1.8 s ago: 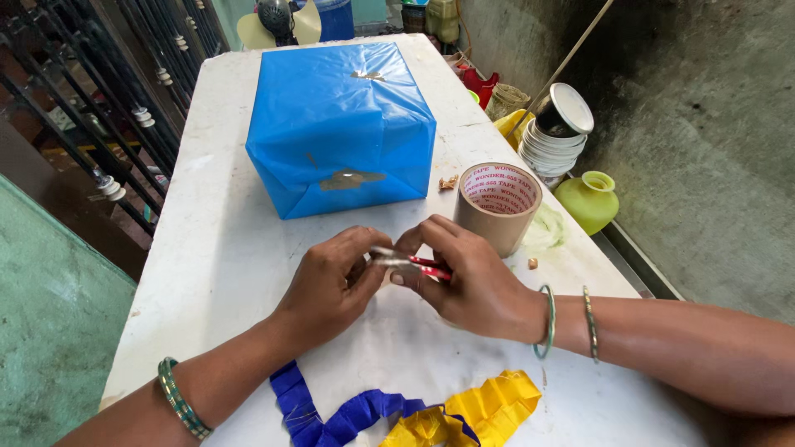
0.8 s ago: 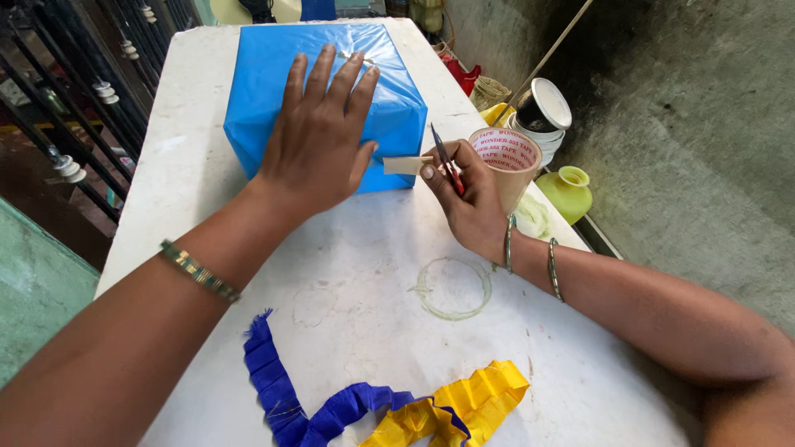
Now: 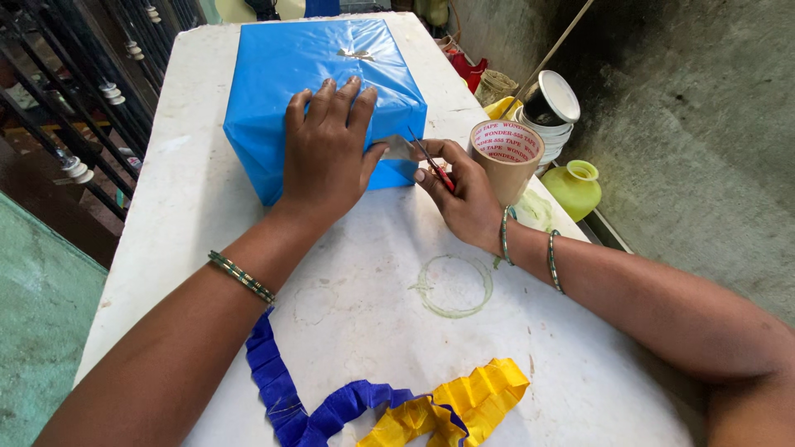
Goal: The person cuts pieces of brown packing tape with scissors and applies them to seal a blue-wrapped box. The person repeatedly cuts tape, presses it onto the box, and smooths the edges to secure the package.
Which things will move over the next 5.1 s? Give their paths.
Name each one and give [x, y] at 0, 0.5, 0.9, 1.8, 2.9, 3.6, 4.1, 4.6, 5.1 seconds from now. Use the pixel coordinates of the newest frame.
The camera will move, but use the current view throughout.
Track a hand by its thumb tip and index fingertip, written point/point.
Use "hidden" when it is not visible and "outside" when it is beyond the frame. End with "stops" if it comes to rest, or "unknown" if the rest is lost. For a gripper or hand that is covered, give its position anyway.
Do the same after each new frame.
red-handled thread snips: [435, 166] [440, 173] [455, 170] [431, 217] [410, 323] [436, 256] [442, 259] [431, 274] [424, 270]
roll of brown packing tape: [504, 160] [504, 160] [504, 160] [504, 160] [376, 231] [376, 245] [377, 225] [371, 225] [369, 224]
left hand: [384, 147]/[370, 92] [391, 145]/[374, 91] [391, 150]/[376, 92] [330, 90]/[312, 38] [365, 294]/[337, 194] [347, 291]/[366, 217] [368, 267]/[350, 231] [371, 273]/[365, 259] [361, 257]/[351, 238]
right hand: [415, 173]/[413, 150] [424, 169]/[429, 135] [441, 171]/[428, 139] [456, 216]/[420, 152] [427, 329]/[417, 299] [423, 254]/[411, 231] [403, 274]/[407, 256] [396, 290]/[397, 274] [387, 290]/[388, 276]

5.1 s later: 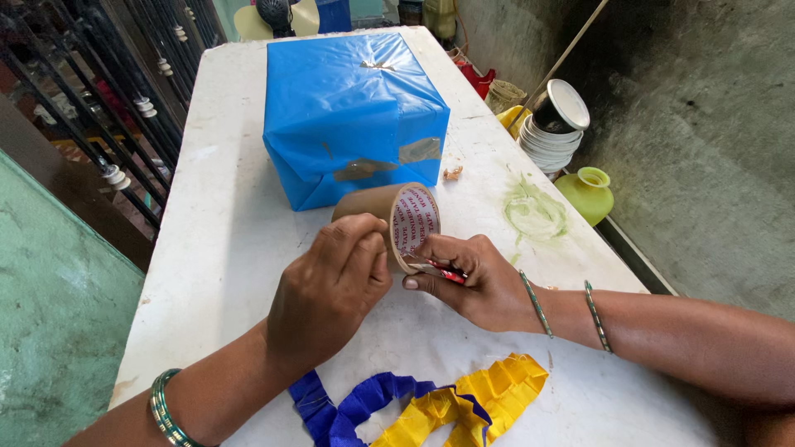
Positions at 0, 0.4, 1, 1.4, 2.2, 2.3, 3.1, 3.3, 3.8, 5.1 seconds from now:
red-handled thread snips: [445, 269] [456, 257] [461, 244] [449, 247] [476, 213] [482, 214] [462, 287] [458, 292] [459, 294] [454, 315]
roll of brown packing tape: [391, 226] [401, 229] [412, 225] [410, 221] [420, 224] [422, 227] [387, 292] [390, 294] [397, 285] [384, 307]
left hand: [386, 256]/[377, 238] [362, 230]/[354, 223] [381, 243]/[373, 224] [372, 232]/[367, 230] [362, 224]/[349, 225] [361, 229]/[352, 226] [367, 242]/[375, 241] [374, 249]/[385, 250] [389, 310]/[377, 267] [372, 268]/[365, 263]
right hand: [409, 288]/[410, 275] [425, 259]/[422, 243] [437, 247]/[432, 220] [450, 252]/[427, 220] [456, 232]/[443, 221] [461, 233]/[447, 224] [440, 316]/[444, 302] [435, 322]/[437, 305] [433, 322]/[408, 302] [450, 342]/[434, 310]

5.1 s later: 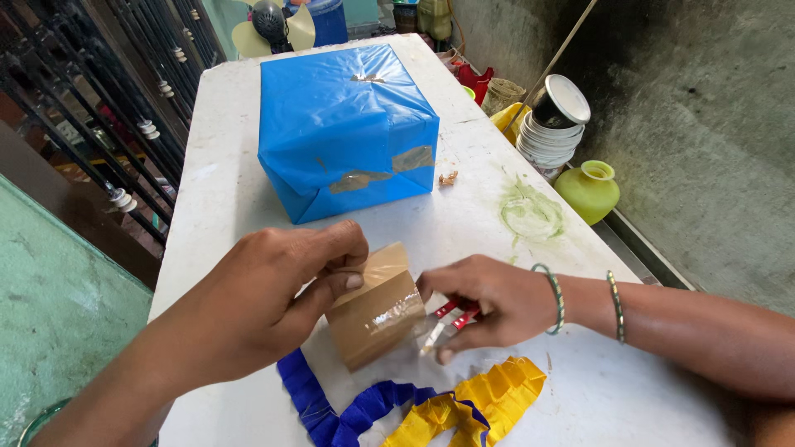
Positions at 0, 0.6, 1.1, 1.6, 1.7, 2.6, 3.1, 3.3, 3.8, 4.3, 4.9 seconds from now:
red-handled thread snips: [450, 318] [484, 240] [460, 275] [457, 280] [457, 281] [456, 293] [459, 288] [460, 289] [449, 302] [452, 298] [460, 290]
roll of brown packing tape: [376, 314] [387, 332] [396, 348] [400, 355] [400, 356] [409, 374] [414, 374] [415, 374] [426, 381] [425, 380] [408, 281]
short piece of brown tape: hidden hidden hidden hidden hidden [414, 305] [417, 306] [417, 306] [420, 319] [413, 307] [282, 161]
left hand: [362, 277]/[355, 271] [369, 285]/[362, 280] [377, 301]/[371, 289] [377, 310]/[379, 292] [376, 309]/[378, 293] [386, 320]/[390, 302] [386, 327]/[393, 306] [391, 328]/[392, 308] [398, 336]/[399, 315] [395, 321]/[395, 300] [284, 163]/[283, 168]
right hand: [446, 345]/[429, 314] [484, 265]/[462, 246] [459, 303]/[440, 283] [453, 303]/[444, 292] [455, 307]/[445, 291] [446, 332]/[429, 307] [434, 327]/[433, 313] [435, 330]/[436, 316] [435, 349]/[423, 321] [427, 340]/[436, 322] [457, 304]/[435, 244]

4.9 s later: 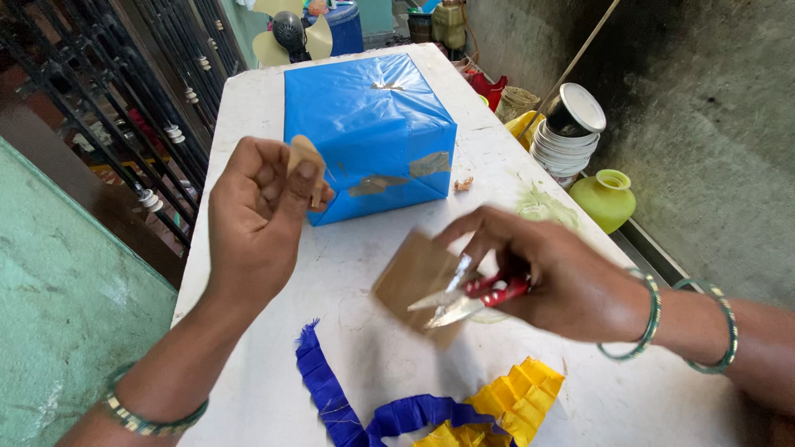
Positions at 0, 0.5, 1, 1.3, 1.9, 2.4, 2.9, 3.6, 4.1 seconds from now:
red-handled thread snips: [477, 297] [473, 233] [376, 209] [363, 202] [360, 188] [366, 184] [383, 174] [365, 203] [384, 199]
roll of brown packing tape: [425, 287] [507, 186] [507, 198] stops
short piece of brown tape: [307, 166] [331, 203] [340, 210] [339, 208] [333, 201] [336, 199] [346, 187] [332, 196] [326, 194]
left hand: [309, 168]/[306, 174] [331, 207]/[325, 210] [337, 216]/[329, 217] [335, 214]/[328, 219] [325, 214]/[292, 204] [328, 211]/[291, 194] [342, 227]/[332, 220] [315, 191]/[321, 199] [297, 186]/[300, 190]
right hand: [474, 311]/[452, 251] [486, 235]/[482, 199] [346, 239]/[371, 216] [352, 215]/[363, 211] [352, 197]/[364, 196] [355, 194]/[367, 193] [379, 179]/[382, 168] [369, 208]/[367, 172] [343, 224]/[350, 173]

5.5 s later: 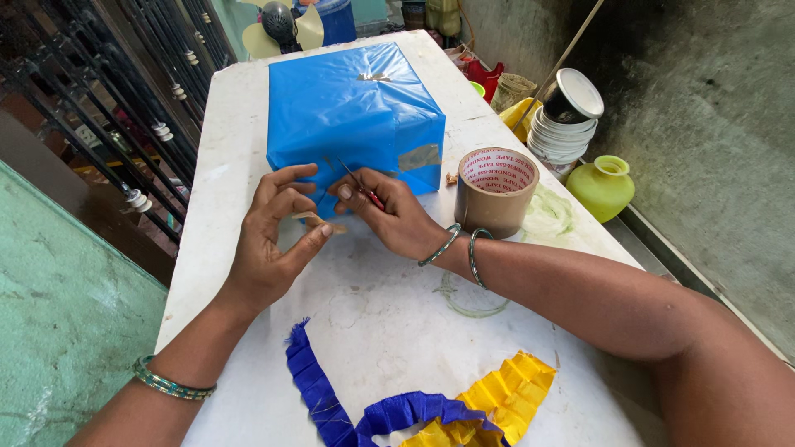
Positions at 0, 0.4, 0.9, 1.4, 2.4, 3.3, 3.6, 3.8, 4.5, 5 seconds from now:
red-handled thread snips: [369, 195] [347, 203] [371, 192] [355, 190] [339, 207] [335, 217] [339, 220] [338, 219] [340, 222] [342, 225]
short piece of brown tape: [318, 221] [322, 220] [324, 202] [327, 205] [311, 194] [315, 196] [315, 195] [314, 194] [315, 195] [324, 194]
left hand: [331, 230]/[318, 224] [326, 236]/[322, 220] [315, 207]/[315, 206] [320, 212]/[315, 217] [299, 197]/[291, 207] [297, 195]/[283, 198] [298, 194]/[289, 201] [299, 194]/[289, 203] [287, 190]/[280, 209] [332, 213]/[314, 194]
right hand: [343, 194]/[336, 198] [339, 216]/[329, 227] [348, 194]/[342, 197] [357, 196]/[358, 187] [348, 214]/[333, 180] [348, 226]/[327, 177] [347, 228]/[334, 174] [346, 227]/[332, 169] [352, 233]/[336, 168] [348, 233]/[334, 169]

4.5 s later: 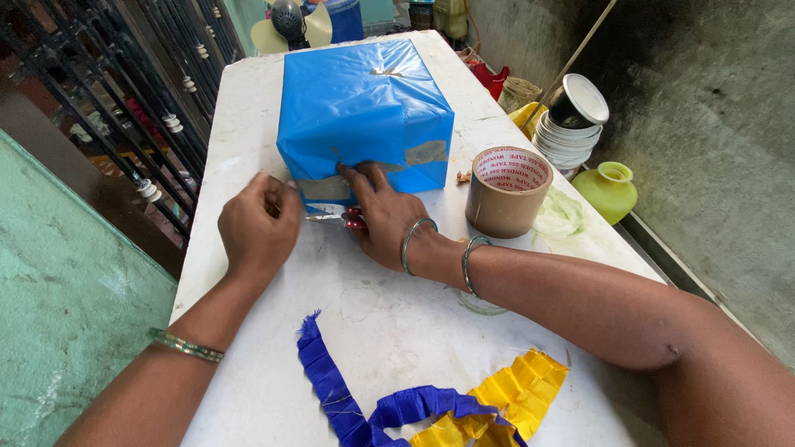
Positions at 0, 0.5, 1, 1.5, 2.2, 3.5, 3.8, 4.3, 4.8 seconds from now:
red-handled thread snips: [347, 217] [349, 219] [346, 224] [350, 226] [351, 228] [376, 231] [412, 242] [437, 248] [437, 248]
roll of brown packing tape: [508, 191] [508, 191] [508, 191] [508, 191] [508, 191] [508, 191] [508, 191] [502, 177] [522, 140]
left hand: [295, 184]/[287, 202] [340, 207]/[322, 188] [353, 228]/[324, 181] [322, 219]/[320, 176] [321, 216]/[325, 174] [298, 207]/[297, 176] [300, 210]/[301, 182] [298, 218]/[301, 183] [305, 197]/[271, 153]
right hand: [358, 228]/[344, 163] [354, 228]/[342, 163] [351, 236]/[350, 154] [356, 233]/[343, 172] [358, 235]/[346, 174] [367, 251]/[379, 219] [409, 256]/[424, 236] [498, 197]/[472, 156] [433, 153]/[437, 69]

